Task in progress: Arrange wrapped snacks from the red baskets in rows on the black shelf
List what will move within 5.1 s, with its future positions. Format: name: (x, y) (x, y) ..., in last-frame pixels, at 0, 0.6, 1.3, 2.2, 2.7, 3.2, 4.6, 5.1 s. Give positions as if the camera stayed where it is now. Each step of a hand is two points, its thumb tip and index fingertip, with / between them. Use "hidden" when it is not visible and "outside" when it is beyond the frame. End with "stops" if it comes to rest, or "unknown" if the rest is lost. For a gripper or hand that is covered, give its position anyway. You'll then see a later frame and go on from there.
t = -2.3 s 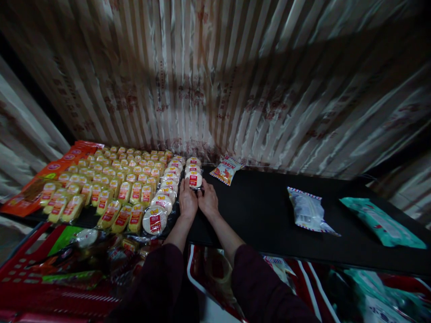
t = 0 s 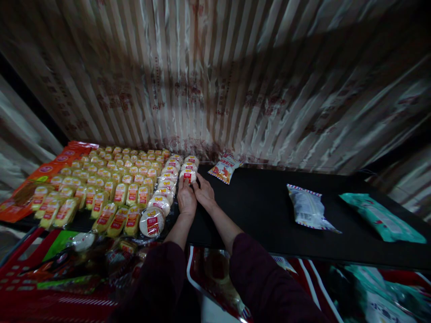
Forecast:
round white wrapped cake with red label: hidden hidden hidden (233, 294) (233, 294) (233, 294) (223, 296) (228, 302)
left hand: (188, 186)/(189, 177) (187, 187)/(189, 177) (187, 188)/(190, 177) (212, 262)/(224, 264) (215, 291)/(221, 288) (214, 298)/(217, 296) (214, 298)/(211, 272) (216, 294)/(211, 273)
right hand: (195, 182)/(195, 174) (201, 164)/(200, 163) (205, 166)/(200, 165) (207, 299)/(200, 282) (206, 315)/(197, 310) outside (227, 299)/(225, 280) (234, 298)/(228, 280)

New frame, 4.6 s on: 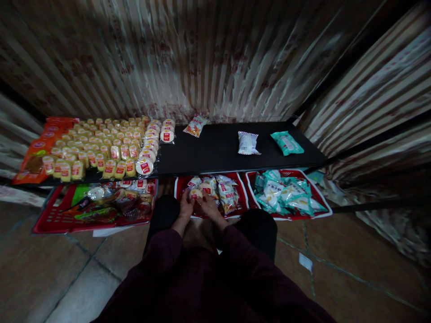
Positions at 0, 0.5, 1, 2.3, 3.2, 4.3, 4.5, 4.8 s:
round white wrapped cake with red label: (196, 195) (198, 195) (197, 193) (201, 190) (192, 192) (198, 185) (196, 183) (192, 180)

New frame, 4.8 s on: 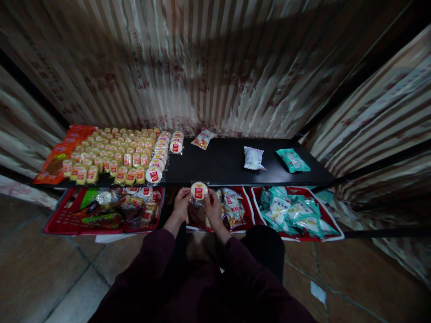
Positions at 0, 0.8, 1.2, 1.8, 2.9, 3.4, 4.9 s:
round white wrapped cake with red label: (199, 191) (186, 177) (183, 171) (180, 162) (177, 153) stops
left hand: (193, 195)/(190, 191) (179, 183)/(178, 180) (176, 178)/(176, 174) (174, 173)/(177, 166) (177, 167)/(178, 157) (177, 167)/(179, 156) (183, 184)/(187, 178)
right hand: (207, 195)/(207, 190) (193, 182)/(194, 177) (191, 176)/(191, 172) (187, 168)/(188, 164) (184, 158)/(184, 156) (183, 157)/(182, 154) (192, 192)/(187, 186)

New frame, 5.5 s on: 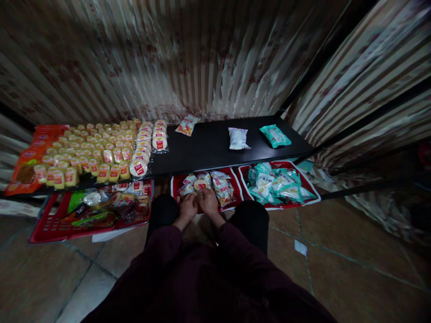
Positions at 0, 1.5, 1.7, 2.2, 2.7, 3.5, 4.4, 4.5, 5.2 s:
round white wrapped cake with red label: hidden (193, 195) (193, 193) (195, 200) (195, 196) (193, 193) (184, 178) (181, 176) (171, 173)
left hand: (194, 203)/(196, 195) (191, 194)/(191, 193) (190, 193)/(191, 193) (191, 193)/(191, 193) (187, 194)/(187, 190) (187, 193)/(187, 188) (177, 177)/(175, 175) (174, 176)/(170, 173) (165, 173)/(173, 175)
right hand: (202, 195)/(199, 192) (202, 190)/(198, 187) (201, 191)/(198, 187) (200, 192)/(198, 193) (204, 197)/(204, 188) (199, 196)/(200, 191) (192, 180)/(190, 176) (190, 179)/(189, 174) (177, 175)/(174, 170)

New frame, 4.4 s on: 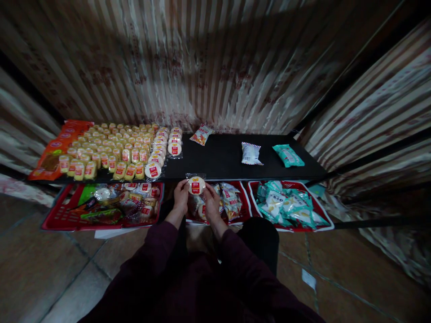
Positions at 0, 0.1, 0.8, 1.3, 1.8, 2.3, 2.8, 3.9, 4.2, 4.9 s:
round white wrapped cake with red label: (196, 186) (194, 183) (185, 179) (180, 178) (178, 176) (176, 173) (179, 172) (179, 163) (178, 159) (177, 156)
left hand: (189, 184)/(187, 181) (186, 182)/(183, 179) (179, 178)/(186, 181) (173, 178)/(178, 175) (171, 177)/(177, 175) (169, 176)/(177, 176) (173, 176)/(177, 172) (171, 173)/(174, 164) (173, 169)/(176, 161) (177, 165)/(175, 156)
right hand: (205, 189)/(203, 184) (202, 187)/(201, 182) (190, 182)/(188, 177) (188, 183)/(184, 176) (184, 182)/(181, 176) (174, 184)/(177, 173) (178, 179)/(179, 171) (184, 168)/(184, 164) (184, 165)/(184, 159) (182, 162)/(183, 158)

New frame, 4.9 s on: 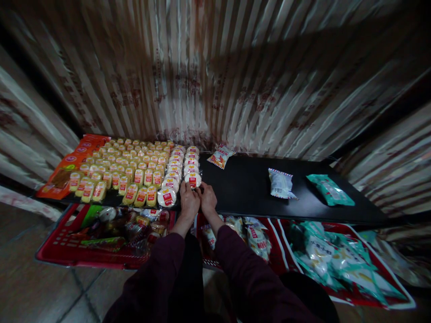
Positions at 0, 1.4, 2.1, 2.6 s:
left hand: (193, 193)/(191, 181) (195, 195)/(195, 184) (215, 233)/(221, 225) (225, 238)/(228, 225)
right hand: (199, 189)/(200, 183) (199, 190)/(201, 183) (222, 229)/(216, 219) (241, 240)/(239, 229)

